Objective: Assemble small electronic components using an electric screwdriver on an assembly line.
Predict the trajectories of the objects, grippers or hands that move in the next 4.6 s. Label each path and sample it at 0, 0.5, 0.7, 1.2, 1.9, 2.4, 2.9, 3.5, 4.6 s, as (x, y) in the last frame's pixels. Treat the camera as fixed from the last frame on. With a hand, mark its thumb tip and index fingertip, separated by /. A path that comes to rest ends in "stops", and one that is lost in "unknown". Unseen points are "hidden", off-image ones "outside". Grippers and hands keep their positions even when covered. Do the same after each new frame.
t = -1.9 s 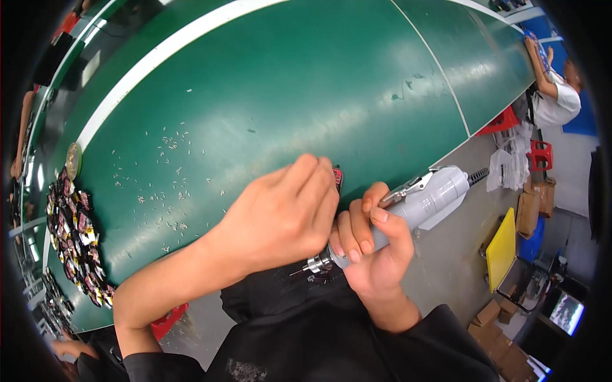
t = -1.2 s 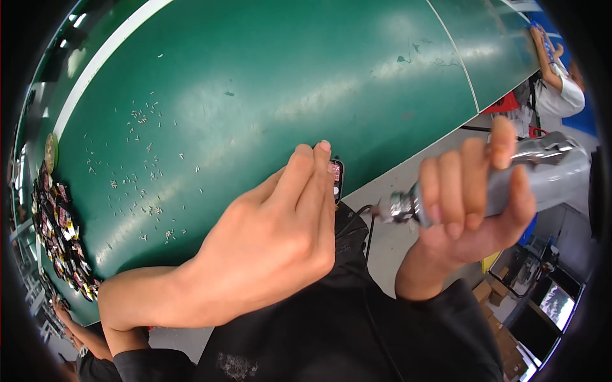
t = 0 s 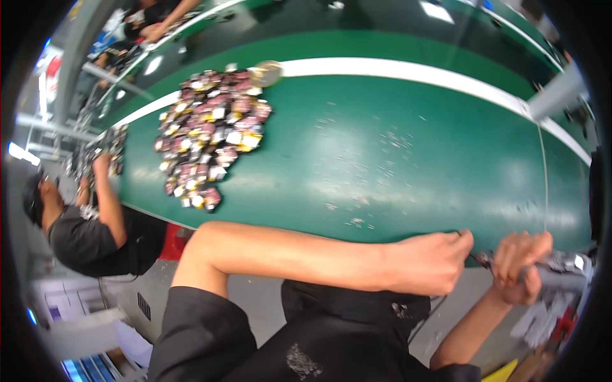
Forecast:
grey electric screwdriver: (540, 267) (507, 238) (505, 243) (505, 246) (503, 249) (500, 280) (498, 278) (505, 271) (508, 239)
tiny silver screw: hidden hidden hidden hidden hidden (396, 265) (404, 270) (430, 258) hidden
left hand: (430, 275)/(440, 252) (219, 134)/(220, 116) (297, 138)/(301, 124) (304, 130)/(311, 122) (311, 135)/(315, 133) (386, 254)/(390, 253) (399, 265)/(400, 264) (420, 255)/(417, 252) (492, 70)/(488, 54)
right hand: (533, 271)/(534, 255) (512, 224)/(510, 219) (512, 231)/(510, 226) (511, 233)/(509, 231) (513, 235)/(509, 232) (532, 269)/(532, 262) (529, 270)/(527, 262) (530, 263)/(528, 256) (503, 235)/(497, 231)

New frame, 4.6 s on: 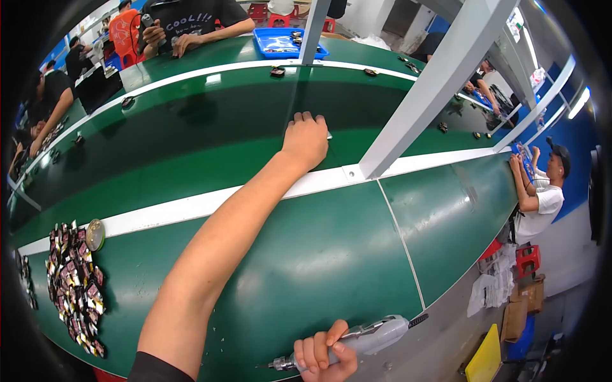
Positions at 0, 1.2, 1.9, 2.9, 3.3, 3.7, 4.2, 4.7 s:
grey electric screwdriver: (349, 344) outside (360, 376) outside outside (363, 361) (346, 351) (341, 357)
small black module with red circuit board: (328, 136) (287, 354) (293, 365) (295, 369) (281, 362) (107, 300) (100, 274) (100, 274)
tiny silver screw: hidden outside (289, 372) hidden hidden hidden hidden hidden
left hand: (322, 141)/(315, 125) (266, 360)/(277, 350) (265, 370)/(281, 361) (274, 370)/(278, 365) (260, 367)/(272, 363) (95, 311)/(96, 301) (118, 303)/(112, 291) (138, 289)/(137, 286)
right hand: (340, 343)/(332, 342) (313, 380)/(306, 379) (390, 370)/(370, 366) outside/(337, 381) outside (366, 349)/(362, 347) (346, 340)/(340, 339) (344, 345)/(338, 346)

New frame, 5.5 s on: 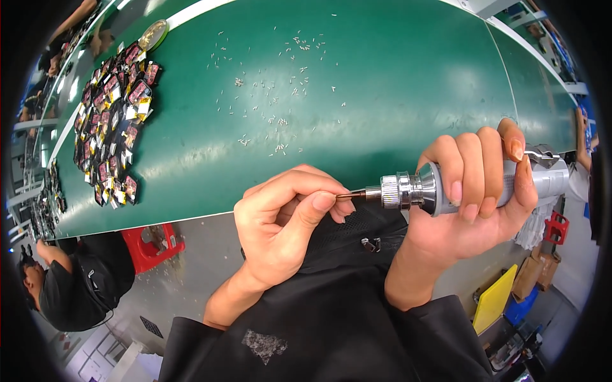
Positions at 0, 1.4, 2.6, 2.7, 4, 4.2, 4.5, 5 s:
grey electric screwdriver: (488, 184) (494, 148) (499, 149) (497, 148) (534, 187) (530, 163) (513, 151) (496, 147)
small black module with red circuit board: hidden outside (451, 48) (448, 50) (432, 153) (434, 152) (430, 150) (418, 160)
tiny silver screw: (339, 196) (399, 154) (409, 162) (407, 164) (436, 153) (441, 151) hidden hidden
left hand: (332, 193)/(342, 191) outside (412, 89)/(430, 70) (411, 89)/(427, 69) (383, 175)/(408, 151) (384, 174)/(410, 151) (383, 176)/(408, 153) (380, 198)/(394, 170)
right hand: (530, 163)/(520, 156) (494, 133)/(487, 134) (501, 139)/(493, 137) (500, 141)/(491, 138) (556, 187)/(548, 177) (555, 154)/(544, 144) (536, 143)/(525, 139) (524, 146)/(515, 145)

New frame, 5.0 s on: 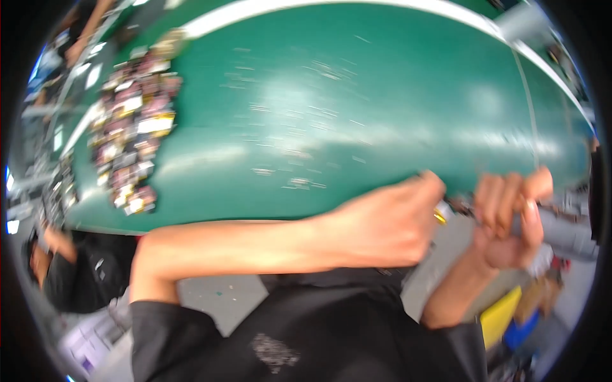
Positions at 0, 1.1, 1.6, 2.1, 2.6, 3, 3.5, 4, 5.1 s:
grey electric screwdriver: (512, 208) (495, 198) (495, 210) (486, 239) (485, 233) (496, 197) (501, 192) (500, 193) (488, 235)
small black module with red circuit board: hidden hidden hidden hidden hidden outside outside hidden (462, 174)
tiny silver screw: hidden hidden hidden (363, 235) (375, 236) (389, 203) (404, 204) hidden (402, 263)
left hand: (399, 235)/(415, 210) (240, 90)/(237, 86) (311, 188)/(308, 196) (354, 217)/(355, 236) (370, 225)/(359, 233) (331, 152)/(326, 161) outside outside (423, 172)/(435, 161)
right hand: (537, 213)/(530, 208) (499, 186)/(494, 180) (512, 196)/(508, 190) (528, 230)/(522, 215) (516, 216)/(512, 208) (513, 186)/(506, 181) (497, 182)/(490, 181) (486, 182)/(481, 180) (480, 230)/(471, 229)

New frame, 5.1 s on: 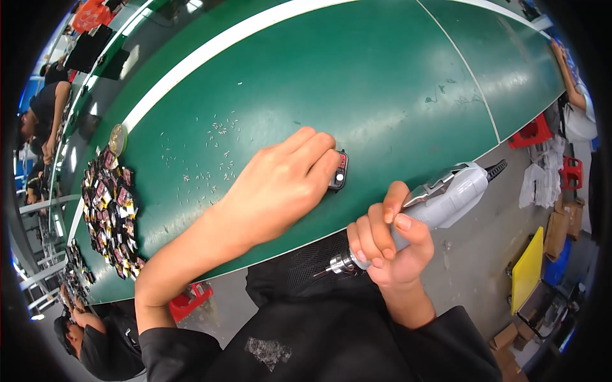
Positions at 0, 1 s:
grey electric screwdriver: (418, 216) (448, 179)
small black module with red circuit board: (338, 171) (342, 201)
tiny silver screw: (315, 276) (346, 194)
left hand: (327, 177)/(332, 163) (319, 220)/(330, 195)
right hand: (403, 215)/(392, 217) (485, 155)/(460, 153)

